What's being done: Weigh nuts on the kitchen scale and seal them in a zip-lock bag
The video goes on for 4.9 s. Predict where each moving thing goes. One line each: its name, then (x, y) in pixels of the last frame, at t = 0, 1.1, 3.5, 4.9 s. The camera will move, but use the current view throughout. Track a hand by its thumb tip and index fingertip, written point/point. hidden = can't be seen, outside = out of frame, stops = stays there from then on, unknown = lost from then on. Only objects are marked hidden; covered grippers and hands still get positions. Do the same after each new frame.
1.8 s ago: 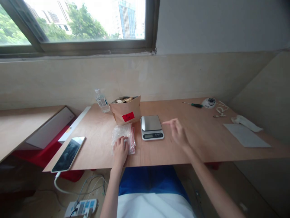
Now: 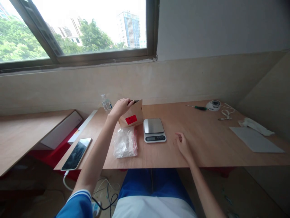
tan oval nut: hidden (144, 95) (154, 124) (154, 124)
left hand: (133, 102)/(131, 106) (144, 100)/(142, 100) (132, 110)/(133, 110) (152, 129)/(152, 125)

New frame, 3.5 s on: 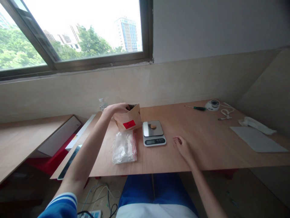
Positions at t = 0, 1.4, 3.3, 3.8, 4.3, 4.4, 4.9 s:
pale nuts in shell: hidden hidden hidden hidden hidden (127, 109) (154, 111)
left hand: (130, 114)/(131, 113) (151, 132)/(151, 127) (123, 109)/(126, 110) unknown

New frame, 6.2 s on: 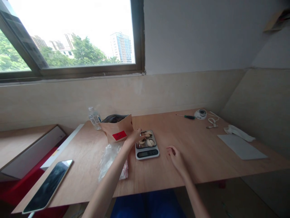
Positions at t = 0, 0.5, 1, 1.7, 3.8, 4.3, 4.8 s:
pale nuts in shell: (146, 134) (146, 134) (146, 134) (146, 134) (147, 134) (163, 136) (168, 140)
left hand: (145, 136)/(143, 133) (143, 129)/(143, 127) (170, 154)/(169, 148) (140, 155)/(145, 154) (123, 122)/(122, 122) (117, 124)/(118, 124) (115, 128)/(120, 129)
right hand: (170, 148)/(167, 150) (170, 149)/(167, 150) (169, 150)/(168, 150) (167, 150)/(168, 147) (148, 136)/(146, 132) (166, 134)/(165, 133) (174, 142)/(176, 139)

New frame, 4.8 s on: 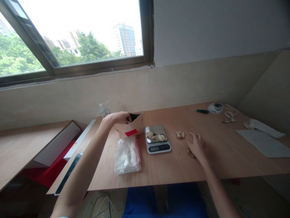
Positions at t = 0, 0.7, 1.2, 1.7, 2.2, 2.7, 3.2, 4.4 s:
clear zip-lock bag: hidden hidden hidden hidden (127, 152) (145, 140) (146, 135) (141, 147)
round pale nut: (161, 137) (161, 137) (161, 137) (161, 137) (161, 137) (161, 137) (161, 138) (143, 148)
left hand: (126, 123)/(131, 124) (155, 128)/(158, 128) (146, 127)/(147, 131) (131, 143)/(133, 147) (133, 150)/(131, 155) (143, 145)/(146, 141) (138, 136)/(140, 133) (134, 143)/(137, 143)
right hand: (186, 137)/(188, 134) (172, 132)/(170, 130) (162, 124)/(160, 123) (187, 132)/(184, 131) (178, 136)/(175, 136) (149, 145)/(147, 140) (160, 139)/(160, 134) (155, 141)/(148, 140)

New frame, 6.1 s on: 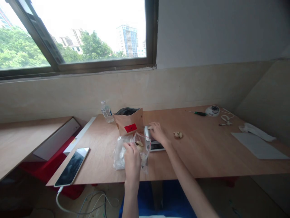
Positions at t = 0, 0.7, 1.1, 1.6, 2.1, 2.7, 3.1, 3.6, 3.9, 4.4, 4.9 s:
clear zip-lock bag: hidden (143, 149) (141, 149) (143, 145) (143, 144) (145, 138) (149, 148) (149, 149) (150, 148) (152, 143) (154, 143)
right hand: (152, 128)/(148, 125) (146, 127)/(143, 125) (148, 127)/(143, 125) (159, 130)/(155, 128) (152, 133)/(147, 132) (154, 137)/(148, 134) (159, 137)/(152, 138) (161, 136)/(156, 140) (162, 137)/(159, 137) (167, 135)/(166, 135) (171, 134)/(169, 135)

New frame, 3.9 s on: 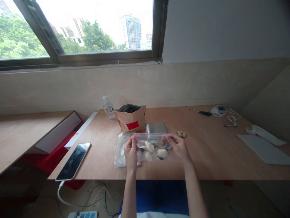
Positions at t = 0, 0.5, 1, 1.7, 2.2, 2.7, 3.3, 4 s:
clear zip-lock bag: (152, 148) (155, 143) (157, 143) (159, 149) (160, 150) (157, 150) (158, 150) (154, 149)
left hand: (136, 137)/(139, 138) (140, 136)/(142, 137) (143, 136)/(144, 137) (154, 141)/(156, 141) (155, 142)/(158, 142) (153, 142)/(154, 141) (153, 142)/(153, 142) (150, 141)/(151, 141)
right hand: (166, 137)/(162, 136) (171, 135)/(169, 134) (175, 134)/(172, 135) (160, 140)/(160, 143) (162, 142)/(161, 144) (159, 141)/(158, 143) (157, 142)/(156, 143) (156, 140)/(155, 144)

